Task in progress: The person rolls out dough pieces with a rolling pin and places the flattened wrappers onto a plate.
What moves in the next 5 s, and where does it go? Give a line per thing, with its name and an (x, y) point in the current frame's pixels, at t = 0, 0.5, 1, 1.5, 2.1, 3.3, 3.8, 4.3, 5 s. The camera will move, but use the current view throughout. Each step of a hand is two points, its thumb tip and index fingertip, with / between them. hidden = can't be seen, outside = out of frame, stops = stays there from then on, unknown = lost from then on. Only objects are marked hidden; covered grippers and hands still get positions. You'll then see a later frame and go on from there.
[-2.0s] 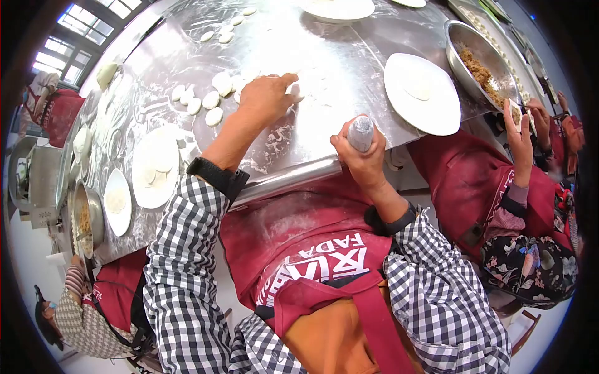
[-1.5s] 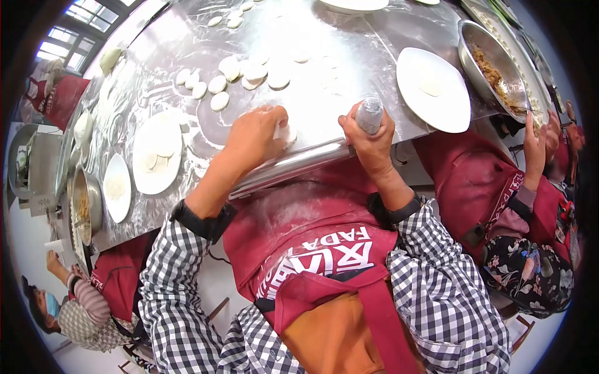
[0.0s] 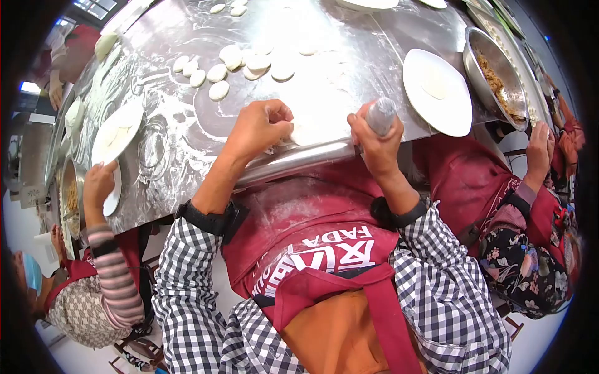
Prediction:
metal rolling pin with handle: (309, 158) (307, 155) (307, 147) (302, 134) (301, 133) (297, 135) (293, 136) (297, 151) (294, 139)
white dough piece: (305, 132) (303, 130) (311, 123) (308, 113) (300, 113) (299, 113) (296, 114) (301, 121) (299, 113)
left hand: (288, 127)/(290, 124) (295, 120)/(295, 117) (298, 120)/(298, 116) (298, 115)/(298, 112) (292, 112)/(291, 109) (294, 113)/(291, 110) (289, 116)/(287, 112) (290, 125)/(289, 122) (289, 116)/(286, 112)
right hand: (349, 119)/(359, 117) (346, 114)/(357, 112) (342, 101)/(352, 100) (332, 83)/(343, 81) (329, 81)/(339, 76) (324, 81)/(334, 73) (323, 83)/(336, 82) (333, 102)/(346, 101) (326, 87)/(338, 86)

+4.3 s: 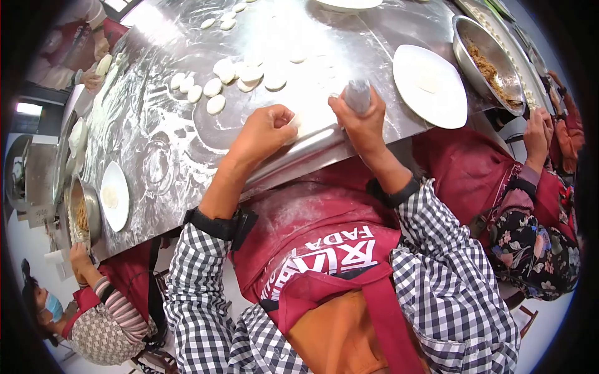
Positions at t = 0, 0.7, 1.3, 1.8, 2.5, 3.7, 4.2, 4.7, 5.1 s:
metal rolling pin with handle: (301, 151) (298, 141) (297, 168) (312, 163) (304, 157) (301, 163) (302, 153) (295, 141) (298, 153)
white dough piece: (305, 123) (302, 116) (281, 130) (405, 72) (420, 71) stops
white dough piece: (297, 55) (297, 55) (297, 55) (300, 80) (304, 112) (294, 141) (303, 134) (300, 120) (299, 129)
left hand: (293, 128)/(292, 126) (291, 119)/(289, 116) (272, 120)/(275, 113) (326, 46)/(320, 38) (305, 113)/(304, 104) (286, 131)/(288, 127) (298, 128)/(297, 125) (295, 118)/(294, 113) (286, 130)/(287, 128)
right hand: (331, 101)/(343, 99) (322, 88)/(334, 86) (340, 125)/(354, 121) (341, 130)/(357, 126) (336, 119)/(349, 115) (338, 124)/(349, 123) (332, 107)/(345, 106) (318, 86)/(331, 84) (328, 104)/(339, 103)

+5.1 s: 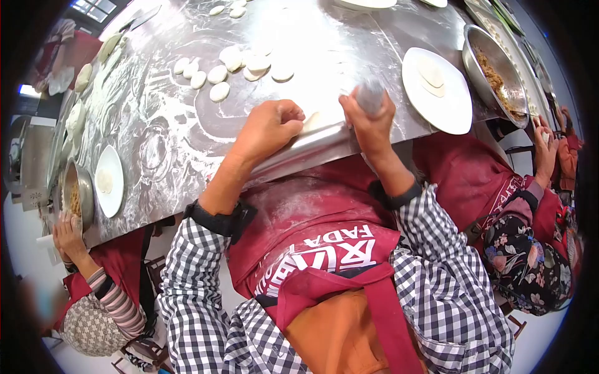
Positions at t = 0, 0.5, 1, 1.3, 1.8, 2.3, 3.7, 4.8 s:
metal rolling pin with handle: (307, 146) (309, 162) (308, 142) (308, 151) (308, 153) (306, 147) (306, 146) (309, 155)
left hand: (296, 122)/(297, 119) (300, 121)/(304, 115) (310, 114)/(306, 109) (300, 120)/(304, 117) (304, 118)/(301, 112) (303, 117)/(302, 114) (302, 118)/(302, 109) (305, 121)/(304, 118)
right hand: (341, 99)/(352, 98) (352, 124)/(364, 122) (342, 96)/(353, 95) (346, 108)/(358, 106) (346, 110)/(358, 108) (344, 103)/(354, 102) (341, 103)/(353, 103) (348, 113)/(359, 113)

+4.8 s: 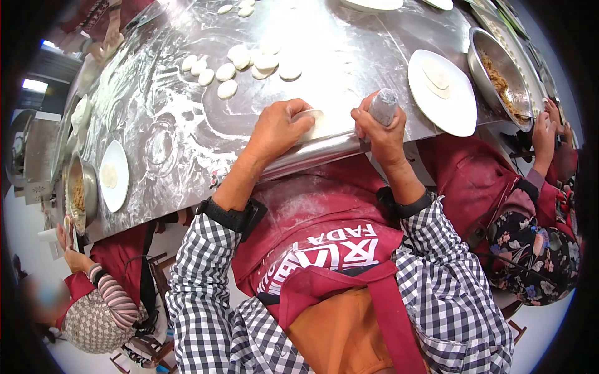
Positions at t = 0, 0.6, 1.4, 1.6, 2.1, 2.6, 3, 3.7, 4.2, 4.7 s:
metal rolling pin with handle: (313, 152) (314, 159) (309, 134) (313, 150) (313, 162) (317, 164) (314, 152) (299, 161) (301, 156) (290, 159)
white dough piece: (311, 124) (311, 130) (311, 118) (309, 125) (307, 133) (316, 128) (313, 122) (274, 128) (254, 138) (114, 185)
left hand: (309, 119)/(308, 117) (306, 121)/(308, 119) (301, 118)/(299, 113) (301, 125)/(301, 122) (300, 126)/(300, 124) (313, 118)/(313, 113) (307, 115)/(309, 114) (274, 122)/(276, 112) (254, 132)/(255, 121) (105, 186)/(99, 186)
right hand: (352, 112)/(363, 112) (358, 126)/(368, 126) (342, 84)/(352, 82) (352, 107)/(363, 106) (358, 131)/(371, 131) (360, 136)/(371, 135) (352, 114)/(363, 113) (360, 122)/(369, 121) (359, 113)/(368, 111) (359, 104)/(367, 101)

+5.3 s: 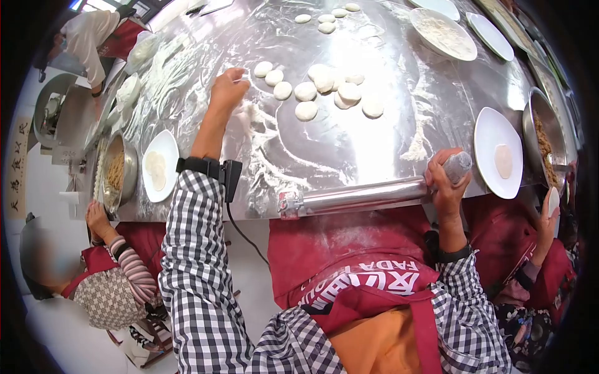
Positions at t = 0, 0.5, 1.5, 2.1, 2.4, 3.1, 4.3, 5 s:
metal rolling pin with handle: (365, 196) (373, 196) (392, 191) (381, 176) (380, 194) (379, 169) (379, 172) (381, 183)
white dough piece: (263, 69) (296, 101) (387, 166) (391, 159) (386, 172) (394, 175) (392, 157) (391, 160)
white dough piece: (274, 78) (301, 115) (320, 162) stops
white dough piece: (283, 91) (307, 133) (323, 141) stops
white dough piece: (306, 110) (330, 127) (342, 130) stops
left hand: (247, 83)/(240, 68) (293, 110)/(290, 91) (385, 160)/(381, 151) (383, 156)/(380, 152) (370, 166)/(370, 163) (386, 153)/(382, 151) (380, 152)/(376, 146) (383, 158)/(379, 151)
right hand: (430, 162)/(438, 164) (428, 160)/(438, 160) (423, 158)/(435, 154) (415, 137)/(424, 135) (418, 168)/(427, 167) (412, 128)/(419, 124) (413, 130)/(421, 128) (418, 149)/(426, 149)

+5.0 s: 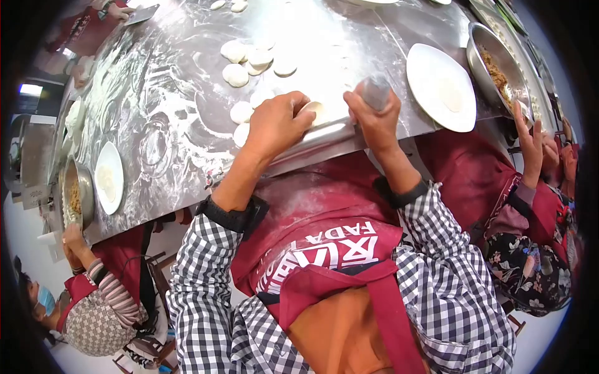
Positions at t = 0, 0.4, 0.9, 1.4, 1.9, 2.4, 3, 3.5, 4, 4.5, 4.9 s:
metal rolling pin with handle: (309, 141) (303, 133) (307, 147) (308, 158) (309, 156) (308, 148) (310, 153) (311, 151) (311, 147) (313, 161) (311, 159)
white dough piece: (314, 113) (312, 109) (308, 117) (310, 126) (310, 125) (312, 117) (316, 120) (318, 119) (319, 117) (312, 123) (308, 129)
left hand: (307, 114)/(303, 109) (302, 111)/(302, 108) (300, 117)/(302, 114) (301, 119)/(304, 117) (305, 116)/(304, 111) (304, 115)/(303, 113) (309, 114)/(306, 113) (309, 112)/(308, 111) (310, 112)/(306, 114) (298, 113)/(298, 111) (293, 133)/(290, 128)
right hand: (344, 96)/(355, 94) (336, 83)/(347, 81) (347, 101)/(357, 100) (355, 122)/(366, 120) (355, 118)/(365, 118) (348, 105)/(360, 103) (353, 116)/(364, 114) (351, 112)/(362, 110) (347, 105)/(359, 106) (357, 141)/(369, 136) (356, 128)/(367, 125)

